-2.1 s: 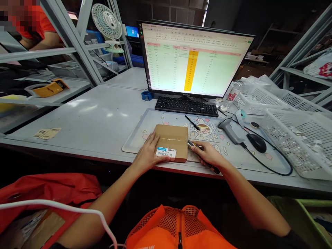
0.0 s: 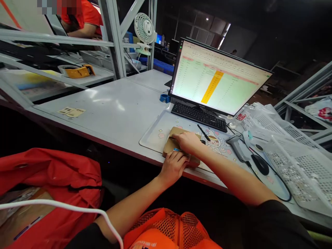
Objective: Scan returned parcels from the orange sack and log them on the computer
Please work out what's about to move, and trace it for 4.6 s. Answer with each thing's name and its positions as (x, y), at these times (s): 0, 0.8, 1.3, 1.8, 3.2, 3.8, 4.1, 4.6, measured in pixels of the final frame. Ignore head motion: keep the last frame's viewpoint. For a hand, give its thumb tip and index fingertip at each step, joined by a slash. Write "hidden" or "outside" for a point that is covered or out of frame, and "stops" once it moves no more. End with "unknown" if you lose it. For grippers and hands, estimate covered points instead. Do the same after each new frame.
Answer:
black and yellow utility knife: (187, 140) (216, 145) (193, 143) (233, 163) (199, 142) (195, 147) (211, 152) (226, 161)
left hand: (187, 161)/(189, 158) (188, 160)/(190, 157) (187, 161)/(188, 160) (188, 160)/(190, 156) (187, 159)/(187, 152) (185, 159)/(187, 152) (186, 159)/(186, 153) (185, 142)/(190, 132)
right hand: (177, 139)/(174, 138) (204, 144)/(196, 140) (180, 143)/(177, 141) (222, 157)/(216, 151) (197, 146)/(189, 136) (190, 154)/(183, 140) (216, 157)/(200, 147) (219, 165)/(215, 155)

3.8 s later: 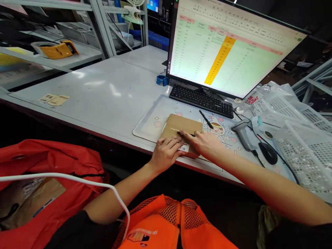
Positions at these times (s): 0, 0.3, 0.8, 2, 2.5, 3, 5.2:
brown cardboard shipping box: (182, 135) (182, 135) (180, 136) (182, 132) (183, 136) (187, 135) (222, 128)
black and yellow utility knife: (193, 138) (212, 143) (227, 151) (236, 158) stops
left hand: (183, 150)/(185, 142) (184, 150)/(184, 144) (184, 130)/(189, 120) (184, 105)/(180, 111) (182, 116)/(187, 117) (181, 128)/(187, 135) unknown
right hand: (189, 145)/(181, 129) (218, 148)/(201, 136) (222, 155)/(218, 144) (184, 155)/(181, 148) (183, 142)/(186, 148) (211, 135)/(209, 142) (300, 122)/(276, 111)

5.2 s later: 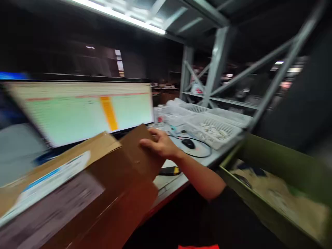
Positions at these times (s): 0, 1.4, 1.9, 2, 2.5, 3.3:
flat beige product box: hidden (92, 181) (102, 182) (105, 175) (118, 163) (65, 201)
grey barcode scanner: (170, 146) (170, 146) (169, 146) (168, 146) (151, 184) (164, 151)
right hand: (139, 144)/(142, 137) (182, 146)/(182, 143) (169, 152)/(173, 146) (168, 152)/(173, 148) (171, 190)/(160, 189) (165, 157)/(167, 154)

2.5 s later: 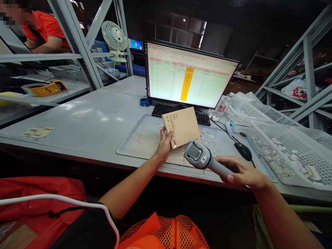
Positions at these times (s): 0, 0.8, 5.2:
flat beige product box: (182, 127) (148, 131) hidden
grey barcode scanner: (206, 160) (214, 138) (217, 139)
left hand: (174, 128)/(169, 127) (141, 134)/(136, 131) unknown
right hand: (229, 179)/(209, 169) (212, 144)/(214, 143) (217, 142)/(221, 136)

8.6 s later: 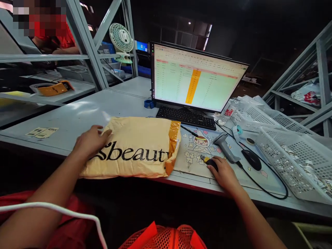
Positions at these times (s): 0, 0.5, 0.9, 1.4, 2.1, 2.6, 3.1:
black and yellow utility knife: (214, 165) (172, 144) (157, 146) (213, 149) (216, 158) stops
yellow taped mailer bag: (134, 148) (133, 151) (136, 154) (126, 156) (138, 152) (139, 152) (133, 160)
left hand: (111, 129)/(103, 130) (136, 138)/(136, 141) (138, 138)/(138, 139) (133, 142)/(130, 140) (143, 136)/(143, 138) (145, 123)/(141, 130) (110, 99)/(108, 107)
right hand: (210, 166)/(210, 161) (166, 146)/(168, 144) (149, 148)/(154, 147) (209, 147)/(212, 148) (143, 155)/(141, 143) (141, 159)/(147, 161) (129, 226)/(139, 223)

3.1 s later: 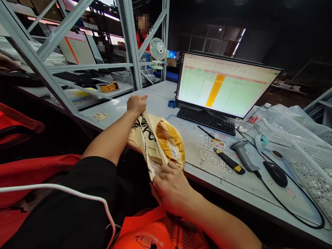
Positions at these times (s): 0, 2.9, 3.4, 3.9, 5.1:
white and yellow Sbeauty pouch: hidden hidden (176, 139) (184, 135) (183, 100)

